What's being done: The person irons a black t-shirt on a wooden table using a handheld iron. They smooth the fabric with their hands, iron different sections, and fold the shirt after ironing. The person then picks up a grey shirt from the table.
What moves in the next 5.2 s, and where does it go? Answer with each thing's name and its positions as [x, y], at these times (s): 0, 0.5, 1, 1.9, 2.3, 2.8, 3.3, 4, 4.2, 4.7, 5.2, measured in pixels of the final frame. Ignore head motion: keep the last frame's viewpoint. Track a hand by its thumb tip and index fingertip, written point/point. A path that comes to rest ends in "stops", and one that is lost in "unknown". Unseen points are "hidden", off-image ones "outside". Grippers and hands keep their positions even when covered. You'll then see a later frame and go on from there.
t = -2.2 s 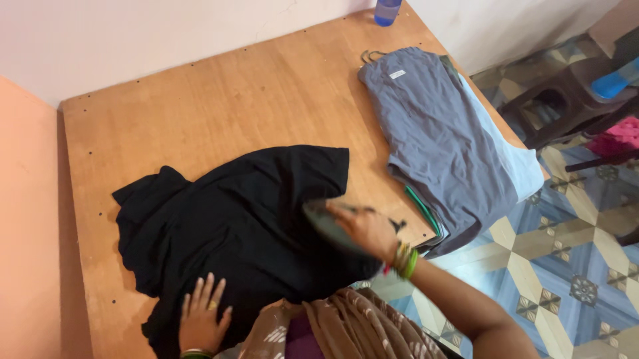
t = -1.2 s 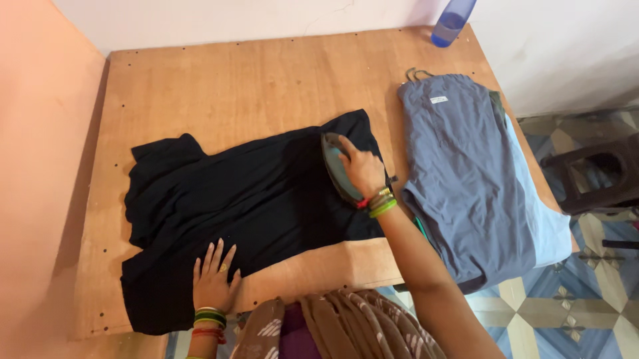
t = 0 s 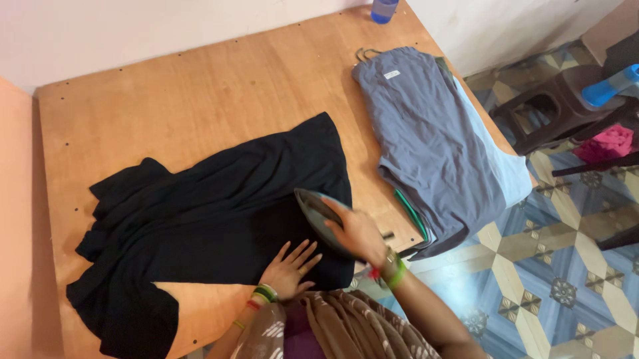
black t-shirt: [215, 224] [215, 224] [215, 224] [215, 224] [215, 224] [215, 224] [215, 224] [216, 236] [221, 237] [228, 241] [226, 241]
teal and black iron: [327, 221] [323, 211] [307, 162] [288, 229] [283, 238] [249, 214] [279, 179] [295, 172] [310, 212] [339, 172] [330, 150]
left hand: [310, 284]/[317, 255] [315, 298]/[323, 271] [311, 298]/[323, 274] [273, 316]/[285, 293] [258, 319]/[260, 304] [249, 328]/[247, 312] [249, 335]/[250, 326] [272, 277]/[272, 273] [271, 294]/[271, 292] [272, 307]/[274, 306] [271, 302]/[270, 301]
right hand: [327, 223]/[324, 195] [318, 218]/[315, 193] [300, 153]/[304, 135] [304, 217]/[290, 211] [294, 223]/[286, 222] [257, 197]/[250, 195] [286, 163]/[281, 162] [306, 154]/[301, 152] [324, 195]/[312, 191] [351, 152]/[343, 147] [339, 132]/[337, 132]

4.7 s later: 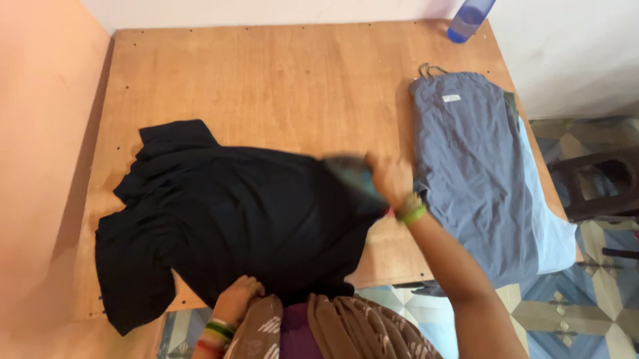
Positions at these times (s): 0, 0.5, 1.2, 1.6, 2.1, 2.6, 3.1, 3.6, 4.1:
black t-shirt: [235, 219] [232, 218] [226, 239] [213, 239] [217, 236] [180, 240] [150, 128] [189, 166] [193, 206]
teal and black iron: [359, 182] [356, 157] [352, 174] [378, 172] stops
left hand: [257, 296]/[259, 296] [257, 291]/[257, 289] [212, 296]/[210, 289] [121, 281]/[111, 268] [122, 220]/[94, 201] [52, 204]/[44, 201] [0, 117]/outside [49, 194]/[41, 181] [57, 232]/[51, 222]
right hand: [378, 165]/[371, 158] [371, 142]/[368, 141] [366, 162]/[366, 152] [320, 216]/[315, 200] [328, 255]/[354, 248] [365, 245]/[375, 239] [377, 114]/[390, 101] [355, 227]/[358, 218] [358, 267]/[358, 264]

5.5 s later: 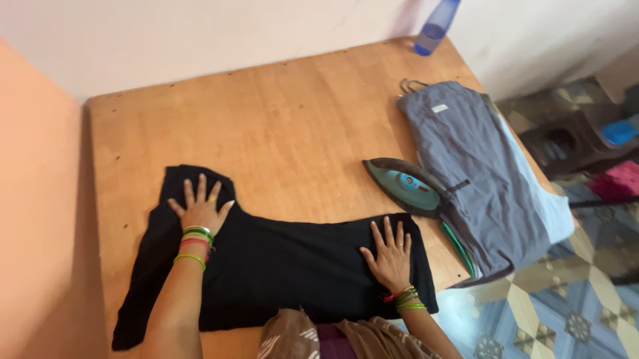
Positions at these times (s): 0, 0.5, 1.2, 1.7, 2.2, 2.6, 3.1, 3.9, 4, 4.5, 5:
black t-shirt: [265, 269] [265, 269] [265, 269] [265, 269] [265, 269] [265, 269] [250, 240] [267, 248] stops
left hand: [231, 203]/[217, 184] [273, 296]/[262, 260] [288, 296]/[272, 263] [188, 265]/[170, 241] [185, 309]/[169, 285] [188, 315]/[181, 291] [141, 278]/[116, 273] [193, 294]/[182, 266] [195, 294]/[182, 265] [190, 266]/[188, 246] [202, 274]/[194, 250]
right hand: [361, 248]/[375, 222] [297, 278]/[302, 243] [288, 310]/[295, 273] [279, 286]/[280, 256] [202, 257]/[199, 233] [194, 175]/[194, 157] [182, 148]/[191, 144] [182, 181]/[182, 159] [185, 240]/[175, 213] [222, 304]/[215, 273] [366, 311]/[375, 284]

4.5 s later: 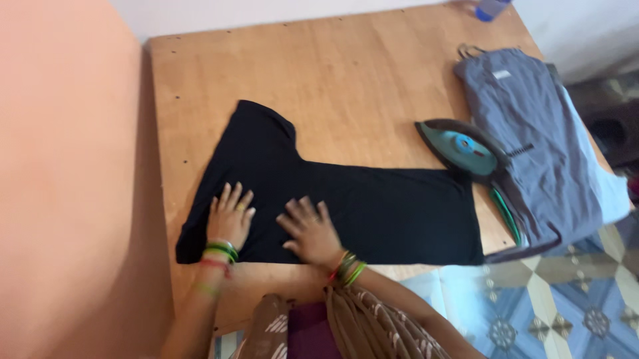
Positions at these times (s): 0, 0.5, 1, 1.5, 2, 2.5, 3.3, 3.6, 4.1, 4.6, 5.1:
teal and black iron: [462, 150] [462, 150] [462, 150] [462, 150] [468, 147] [462, 217] [470, 175] [469, 199] [452, 178] [401, 215] [393, 223]
left hand: [251, 209]/[249, 191] [262, 218]/[255, 194] [326, 218]/[311, 193] [333, 189]/[317, 166] [470, 269]/[476, 242] [445, 267]/[454, 251] [449, 269]/[461, 260] [444, 269]/[453, 253] [437, 270]/[435, 256] [437, 273]/[429, 248] [427, 270]/[430, 255]
right hand: [284, 245]/[279, 215] [418, 268]/[428, 244] [453, 219]/[468, 198] [457, 198]/[469, 174] [499, 134]/[500, 120] [505, 219]/[498, 197] [506, 159]/[508, 143] [509, 201]/[504, 178] [478, 169]/[479, 149] [429, 217]/[417, 195] [421, 225]/[407, 203]

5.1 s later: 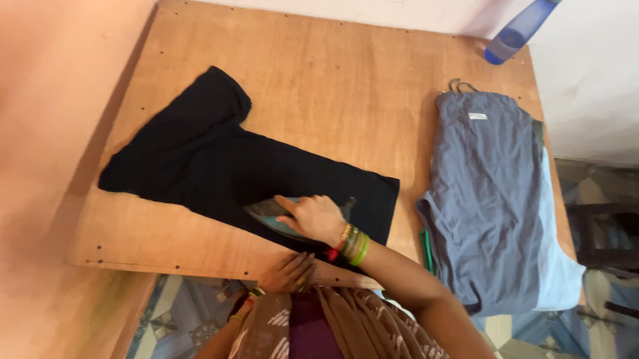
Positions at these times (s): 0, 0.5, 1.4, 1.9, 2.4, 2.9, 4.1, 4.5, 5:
black t-shirt: [240, 176] [240, 176] [240, 176] [243, 167] [249, 165] [238, 170] stops
teal and black iron: [288, 218] [324, 244] [215, 205] [179, 197] [143, 192] [182, 204] [213, 180] [230, 168] [275, 176]
left hand: [307, 277]/[313, 262] [271, 250]/[272, 232] [138, 195]/[113, 183] [104, 170]/[104, 169] [94, 154]/[89, 151] [153, 219]/[155, 197] [162, 221]/[159, 201] [219, 213]/[207, 182] [222, 219]/[208, 188]
right hand: [280, 219]/[280, 195] [321, 246]/[321, 223] [195, 201]/[198, 179] [160, 196]/[165, 173] [116, 190]/[124, 169] [162, 200]/[172, 178] [194, 169]/[206, 148] [215, 156]/[226, 137] [265, 164]/[276, 147]

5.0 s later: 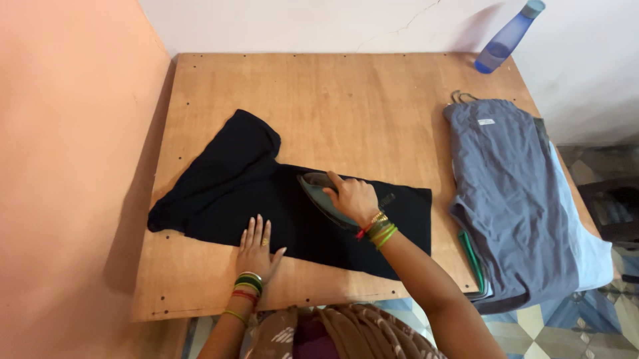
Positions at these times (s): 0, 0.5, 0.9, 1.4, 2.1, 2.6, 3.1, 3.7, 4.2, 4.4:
black t-shirt: [275, 201] [275, 201] [275, 201] [275, 201] [275, 201] [275, 201] [281, 197] [258, 208] [228, 203] [228, 203]
teal and black iron: [330, 199] [378, 213] [409, 230] [424, 221] [452, 213] [473, 266] [308, 214] [316, 234] [170, 219] [164, 199]
left hand: [283, 249]/[265, 221] [325, 232]/[302, 206] [334, 234]/[312, 206] [377, 235]/[361, 206] [378, 237]/[362, 207] [356, 287]/[349, 254] [247, 241]/[251, 234] [255, 265]/[254, 258] [193, 280]/[197, 249] [195, 279]/[197, 251]
right hand: [325, 190]/[331, 173] [373, 199]/[380, 182] [410, 224]/[404, 197] [424, 214]/[425, 189] [457, 201]/[467, 180] [469, 261]/[469, 230] [307, 206]/[296, 183] [328, 228]/[316, 202] [177, 221]/[161, 196] [165, 192]/[152, 171]

